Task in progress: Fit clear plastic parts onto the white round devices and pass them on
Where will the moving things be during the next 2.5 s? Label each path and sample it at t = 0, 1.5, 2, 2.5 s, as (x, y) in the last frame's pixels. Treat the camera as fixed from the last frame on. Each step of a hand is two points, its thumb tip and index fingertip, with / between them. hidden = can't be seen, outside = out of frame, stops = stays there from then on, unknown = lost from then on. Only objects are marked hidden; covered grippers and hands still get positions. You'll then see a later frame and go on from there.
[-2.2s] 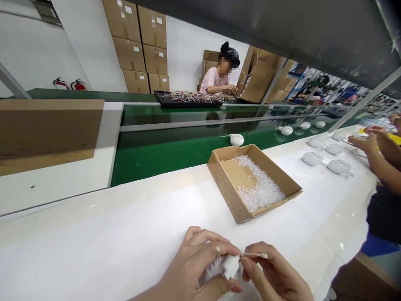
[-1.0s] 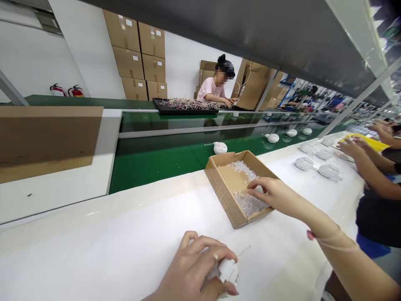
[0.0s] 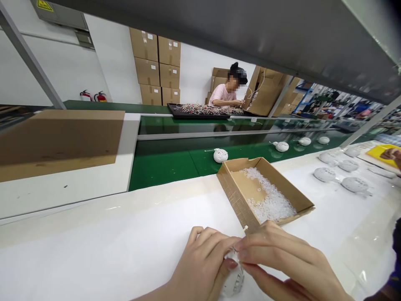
white round device: (221, 156) (221, 156) (221, 156) (218, 183)
left hand: (233, 259)/(244, 247) (239, 272)/(247, 245) (208, 185)/(205, 169) (208, 193)/(206, 174)
right hand: (242, 264)/(238, 261) (241, 280)/(234, 257) unknown

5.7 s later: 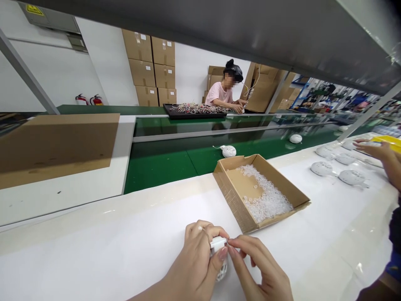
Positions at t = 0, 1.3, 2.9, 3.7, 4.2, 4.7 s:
white round device: (219, 257) (228, 258) (220, 268) (226, 258) (231, 258) (234, 260)
left hand: (219, 248)/(228, 241) (229, 260)/(234, 249) (219, 260)/(233, 265) (229, 255)/(240, 229) (224, 259)/(244, 231) (227, 264)/(246, 233)

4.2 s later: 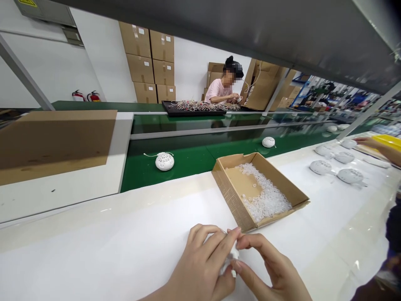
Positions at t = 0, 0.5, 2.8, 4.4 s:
white round device: (165, 161) (165, 161) (162, 174) (225, 244)
left hand: (222, 259)/(243, 231) (224, 264)/(245, 233) (170, 181)/(158, 165) (224, 251)/(238, 227)

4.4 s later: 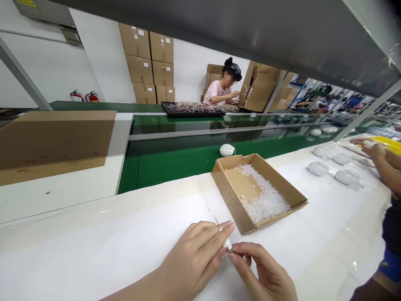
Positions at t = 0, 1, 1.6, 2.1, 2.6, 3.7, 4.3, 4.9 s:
white round device: (224, 246) (225, 254) (216, 248) (214, 246) (215, 246) (225, 279) (219, 286) (220, 283)
left hand: (224, 252)/(237, 229) (229, 265)/(244, 233) (226, 261)/(245, 238) (225, 258)/(242, 231) (224, 257)/(239, 234) (241, 298)/(240, 277) (238, 292)/(245, 278) outside/(241, 276)
right hand: (229, 256)/(230, 255) (237, 262)/(231, 250) (240, 265)/(229, 256) (239, 263)/(229, 254) (243, 261)/(232, 253) (256, 193)/(254, 196) (245, 223)/(242, 220) (237, 263)/(230, 245)

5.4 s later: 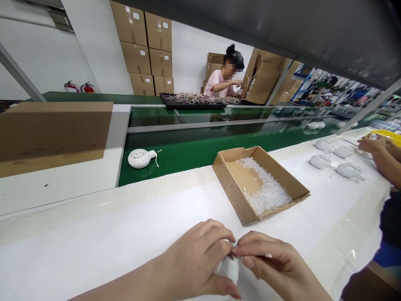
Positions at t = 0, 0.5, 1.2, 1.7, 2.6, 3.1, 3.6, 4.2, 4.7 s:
white round device: (227, 268) (228, 270) (232, 274) (226, 251) (223, 247) hidden hidden hidden hidden
white round device: (139, 158) (139, 158) (139, 158) (139, 158) (131, 160) (127, 161) (257, 242) (240, 233) (241, 236)
left hand: outside/(236, 258) outside/(239, 258) outside/(241, 266) (239, 272)/(241, 244) (228, 267)/(229, 220) (142, 164)/(140, 158) (241, 235)/(241, 230) (238, 233)/(238, 231) (240, 238)/(240, 233)
right hand: (241, 262)/(232, 259) (253, 267)/(230, 261) (245, 272)/(234, 270) (239, 254)/(232, 238) unknown

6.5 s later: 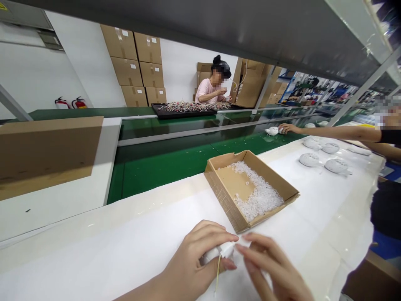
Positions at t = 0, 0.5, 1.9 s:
white round device: (219, 253) (219, 245) (214, 260)
left hand: (237, 264)/(242, 243) (229, 250)/(238, 226) (217, 246)/(231, 240)

